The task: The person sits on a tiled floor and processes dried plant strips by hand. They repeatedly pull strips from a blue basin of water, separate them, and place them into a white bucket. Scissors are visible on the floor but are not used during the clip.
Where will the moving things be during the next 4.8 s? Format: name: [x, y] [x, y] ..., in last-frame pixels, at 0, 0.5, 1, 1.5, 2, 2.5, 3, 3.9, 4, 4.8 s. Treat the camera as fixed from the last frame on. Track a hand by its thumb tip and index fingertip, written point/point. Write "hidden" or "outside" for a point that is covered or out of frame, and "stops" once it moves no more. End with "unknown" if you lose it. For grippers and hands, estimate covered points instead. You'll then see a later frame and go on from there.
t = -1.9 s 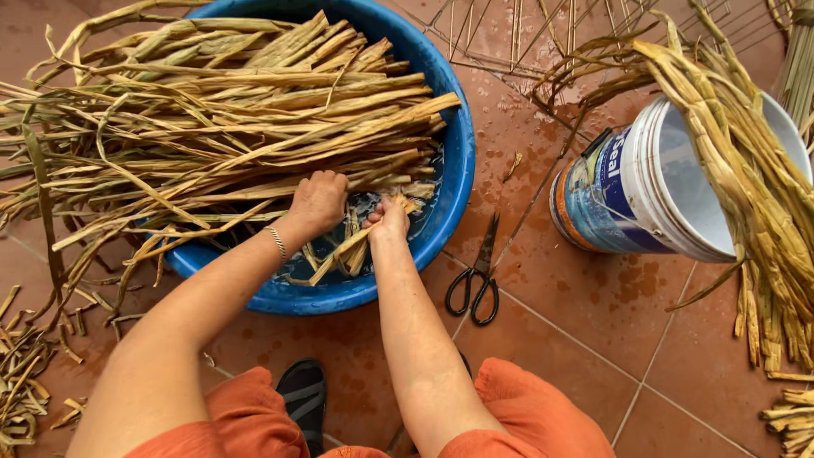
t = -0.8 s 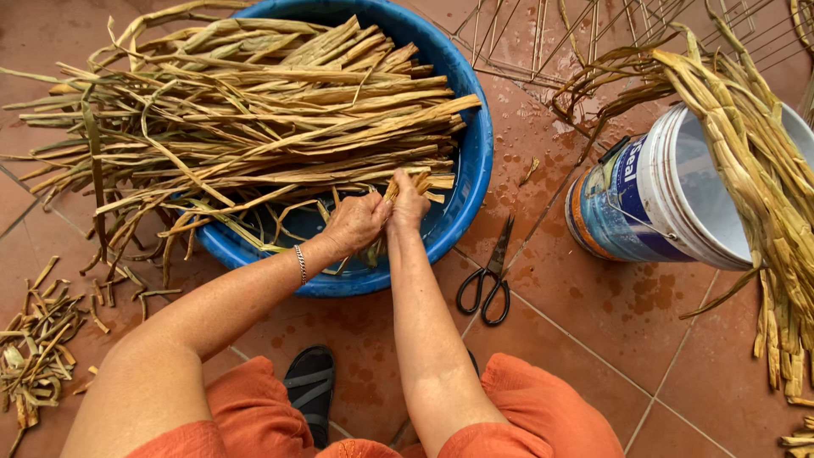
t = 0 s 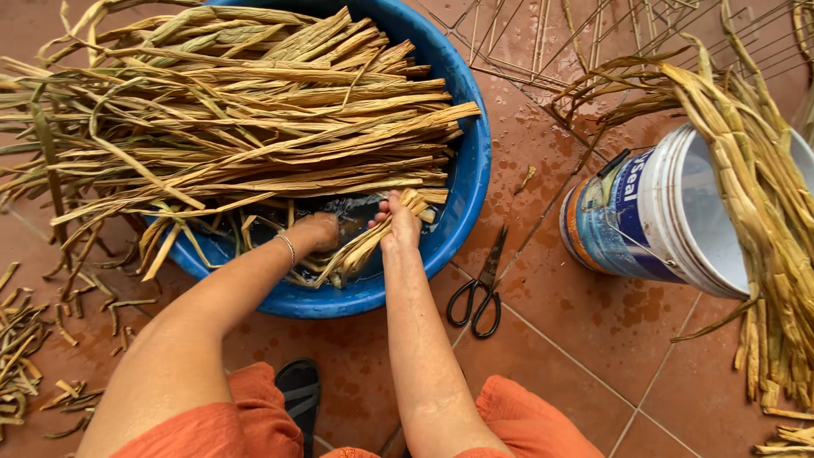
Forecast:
bundle of dried plant strips: [356, 252] [357, 250] [388, 227] [400, 225] [364, 252] [366, 241] [359, 250] [348, 250] [343, 250] [370, 215]
left hand: [335, 234]/[336, 232] [369, 196]/[368, 212] [366, 235]/[357, 243] [265, 236]/[265, 238] [353, 185]/[357, 178] [371, 183]/[370, 180] [383, 198]/[380, 202] [331, 229]/[322, 232] [323, 242]/[319, 241] [364, 195]/[367, 189]
right hand: [395, 194]/[393, 194] [380, 183]/[370, 184] [497, 154]/[482, 159] [541, 148]/[527, 153] [413, 181]/[414, 194] [411, 179]/[409, 180] [390, 186]/[385, 180] [378, 187]/[374, 183] [364, 198]/[359, 195] [407, 130]/[395, 134]

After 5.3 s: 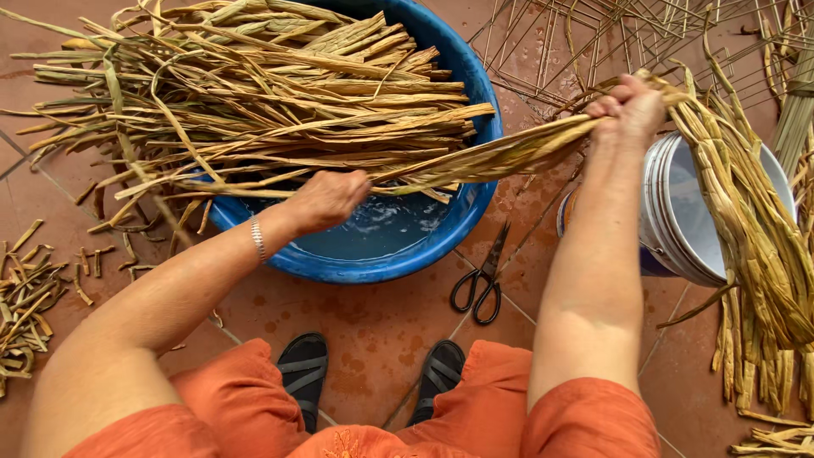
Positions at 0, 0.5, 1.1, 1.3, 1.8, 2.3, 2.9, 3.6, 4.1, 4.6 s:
bundle of dried plant strips: [452, 165] [462, 148] [504, 136] [487, 148] [376, 209] [346, 201] [394, 196] [397, 199] [411, 198] [410, 190]
left hand: [370, 187]/[356, 191] [390, 215]/[384, 150] [417, 186]/[416, 177] [381, 190]/[381, 178] [329, 225]/[318, 219] [273, 227]/[274, 212] [344, 224]/[345, 222] [297, 194]/[295, 195] [288, 212]/[290, 190] [297, 216]/[299, 213]
right hand: [630, 74]/[632, 82] [559, 24]/[546, 38] [751, 31]/[733, 38] [737, 57]/[719, 56] [416, 141]/[421, 139] [409, 193]/[399, 185] [360, 230]/[344, 193] [354, 223]/[347, 217] [365, 210]/[364, 205] [370, 216]/[367, 206]

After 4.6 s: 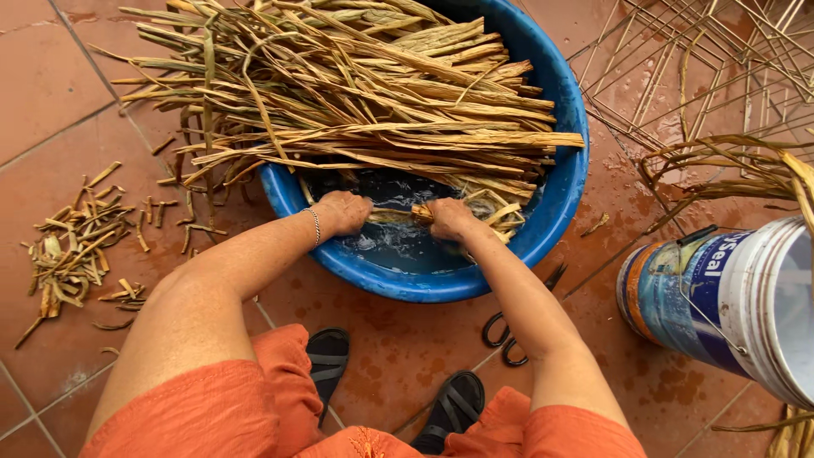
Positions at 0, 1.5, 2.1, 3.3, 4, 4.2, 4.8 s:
bundle of dried plant strips: [477, 210] [411, 228] [403, 228] [556, 154] [505, 168] [629, 210] outside
left hand: [358, 213]/[360, 210] [369, 211]/[357, 195] [360, 216]/[362, 208] [416, 214]/[407, 218] [372, 180]/[364, 169] [505, 158]/[500, 144] [690, 230]/[700, 220]
right hand: [429, 228]/[428, 216] [458, 202]/[466, 205] [456, 200]/[465, 194] outside/[768, 118] [789, 177]/[761, 177] outside outside

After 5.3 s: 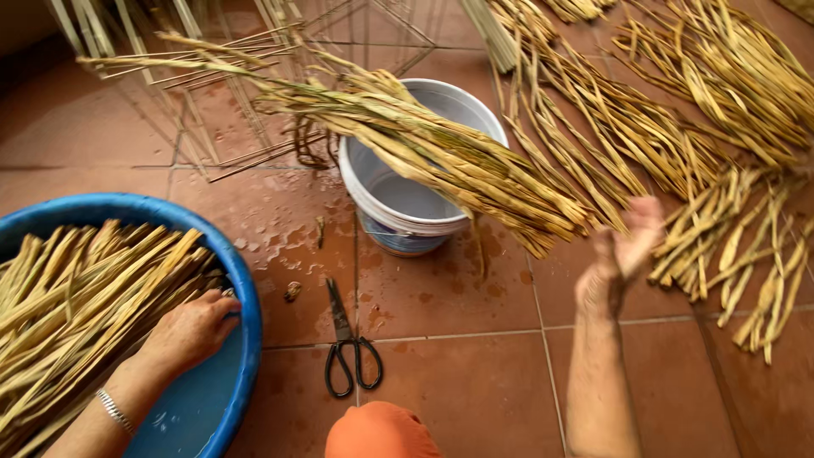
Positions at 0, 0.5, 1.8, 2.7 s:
small bunch of dried plant strips: hidden hidden [206, 333] [176, 327]
left hand: [234, 321]/[236, 309] [179, 371]/[180, 361] [207, 357]/[208, 342] [180, 331]/[195, 327]
right hand: [581, 224]/[623, 196] [398, 240]/[418, 218] [223, 376]/[236, 359] [175, 317]/[171, 317]

